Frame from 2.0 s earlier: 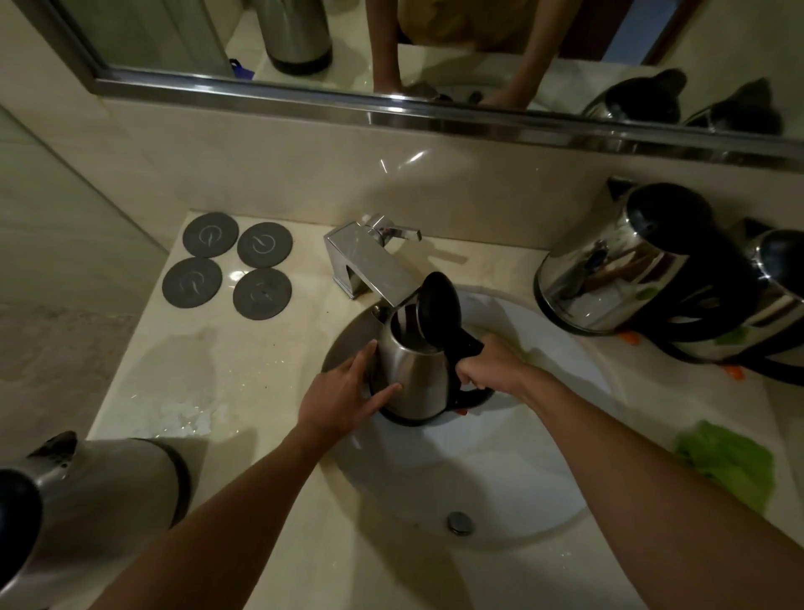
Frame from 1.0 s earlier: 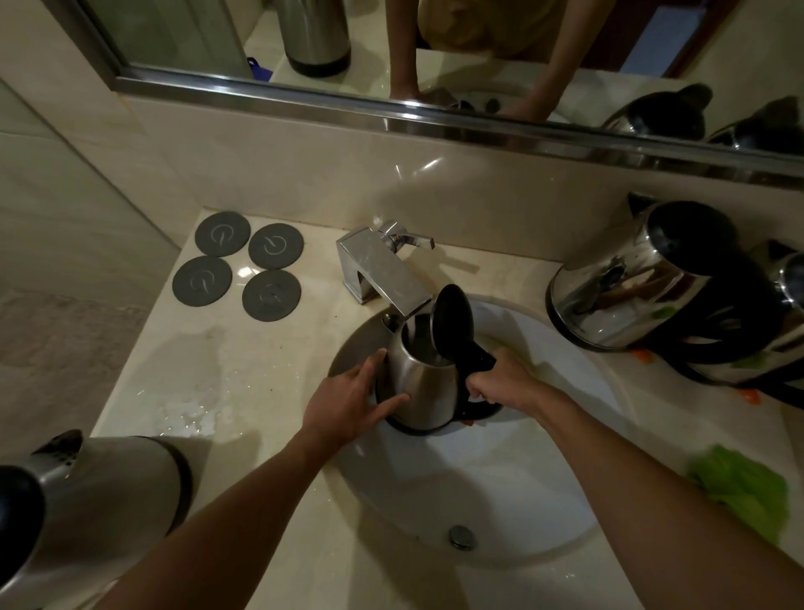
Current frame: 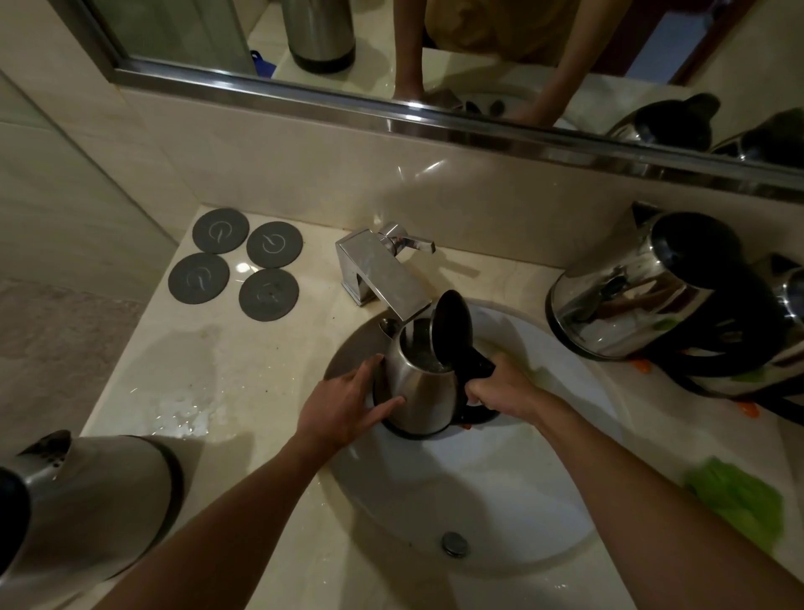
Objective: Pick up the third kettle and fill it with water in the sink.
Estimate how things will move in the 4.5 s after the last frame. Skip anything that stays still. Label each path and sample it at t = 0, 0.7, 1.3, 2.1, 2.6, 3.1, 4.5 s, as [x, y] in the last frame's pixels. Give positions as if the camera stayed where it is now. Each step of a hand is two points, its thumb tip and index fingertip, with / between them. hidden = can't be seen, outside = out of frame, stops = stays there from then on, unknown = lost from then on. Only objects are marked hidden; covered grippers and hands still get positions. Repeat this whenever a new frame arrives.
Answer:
steel kettle with black lid and handle: [427, 377] [430, 375] [431, 376] [430, 377] [422, 382] [431, 402] outside
left hand: [401, 395]/[378, 344] [401, 395]/[376, 345] [400, 394]/[376, 345] [402, 397]/[376, 348] [424, 399]/[395, 327] [431, 430]/[417, 360] outside
right hand: [474, 396]/[476, 388] [475, 392]/[479, 383] [476, 390]/[477, 382] [474, 391]/[477, 383] [473, 399]/[473, 390] [488, 439]/[492, 431] outside

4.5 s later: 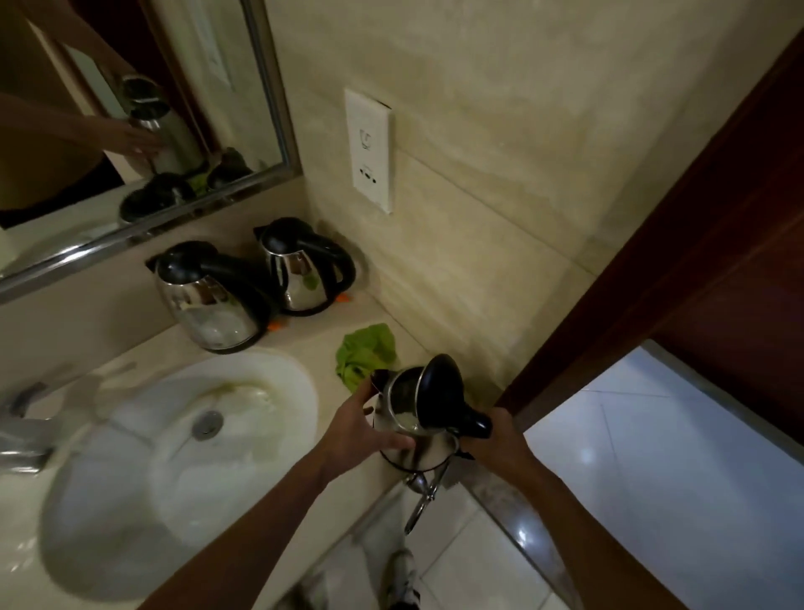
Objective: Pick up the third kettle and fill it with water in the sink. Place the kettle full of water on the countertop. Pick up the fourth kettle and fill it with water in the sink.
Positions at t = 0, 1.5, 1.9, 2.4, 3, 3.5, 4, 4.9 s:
steel kettle with black lid and handle: [422, 415] [438, 378] stops
brushed steel kettle with domed black lid: outside outside outside outside outside outside [147, 475] [164, 464]
left hand: [414, 447]/[394, 377] [285, 422]/[289, 415] outside outside outside outside [71, 453]/[35, 430] [134, 461]/[101, 459]
right hand: [458, 441]/[468, 441] [317, 386]/[324, 376] [34, 551]/[59, 538] outside outside outside [119, 460]/[147, 469] [130, 453]/[151, 452]

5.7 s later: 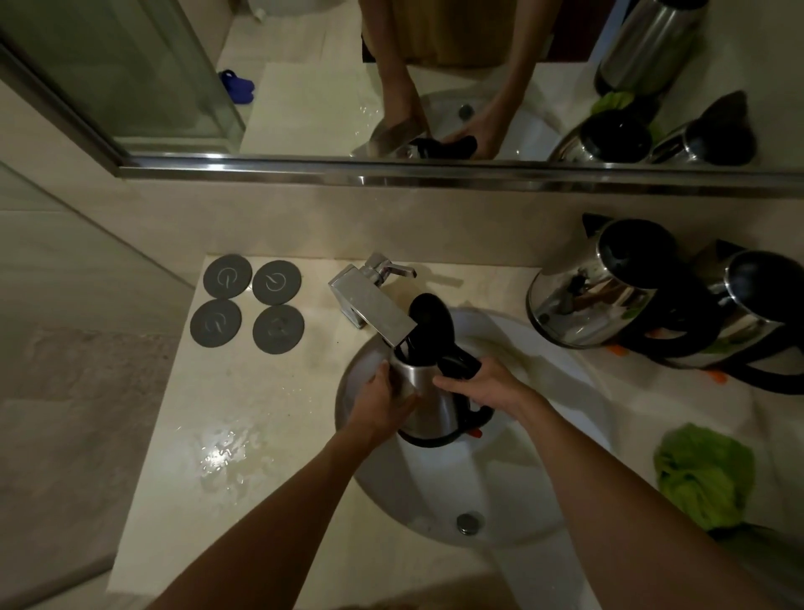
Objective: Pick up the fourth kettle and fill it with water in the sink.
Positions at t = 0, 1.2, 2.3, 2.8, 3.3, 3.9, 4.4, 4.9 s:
left hand: [417, 392]/[395, 364] [413, 391]/[397, 383] [419, 392]/[399, 384] [430, 391]/[397, 361] [427, 391]/[396, 366] [418, 396]/[398, 374] [420, 400]/[394, 369] [420, 400]/[391, 366]
right hand: [433, 379]/[447, 372] [459, 391]/[457, 380] [457, 404]/[462, 401] [452, 403]/[465, 409] [452, 405]/[460, 404] [456, 404]/[458, 399] stops

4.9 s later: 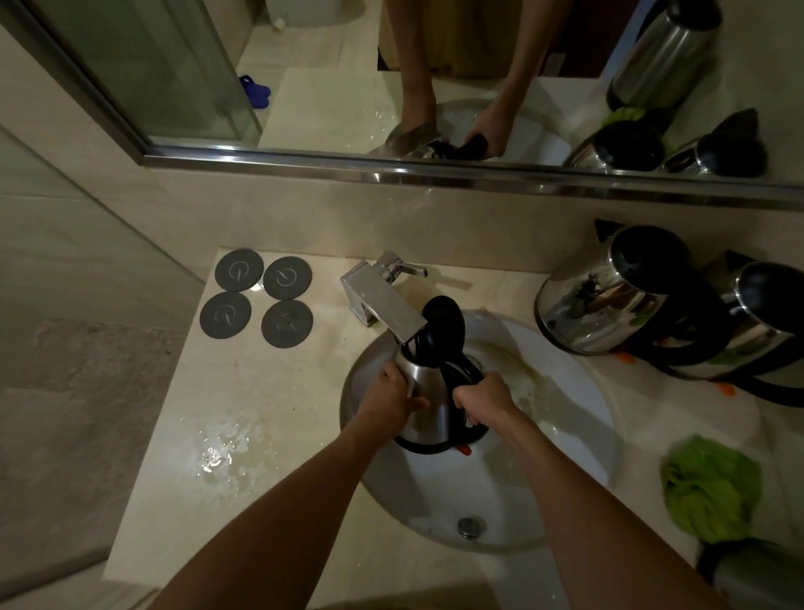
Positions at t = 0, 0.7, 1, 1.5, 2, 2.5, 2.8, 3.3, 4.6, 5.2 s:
left hand: [425, 400]/[398, 365] [425, 397]/[397, 362] [426, 401]/[396, 364] [425, 400]/[396, 365] [425, 400]/[398, 368] [427, 401]/[399, 367] [427, 401]/[401, 366] [427, 401]/[401, 366] [428, 400]/[402, 367] [442, 396]/[405, 368]

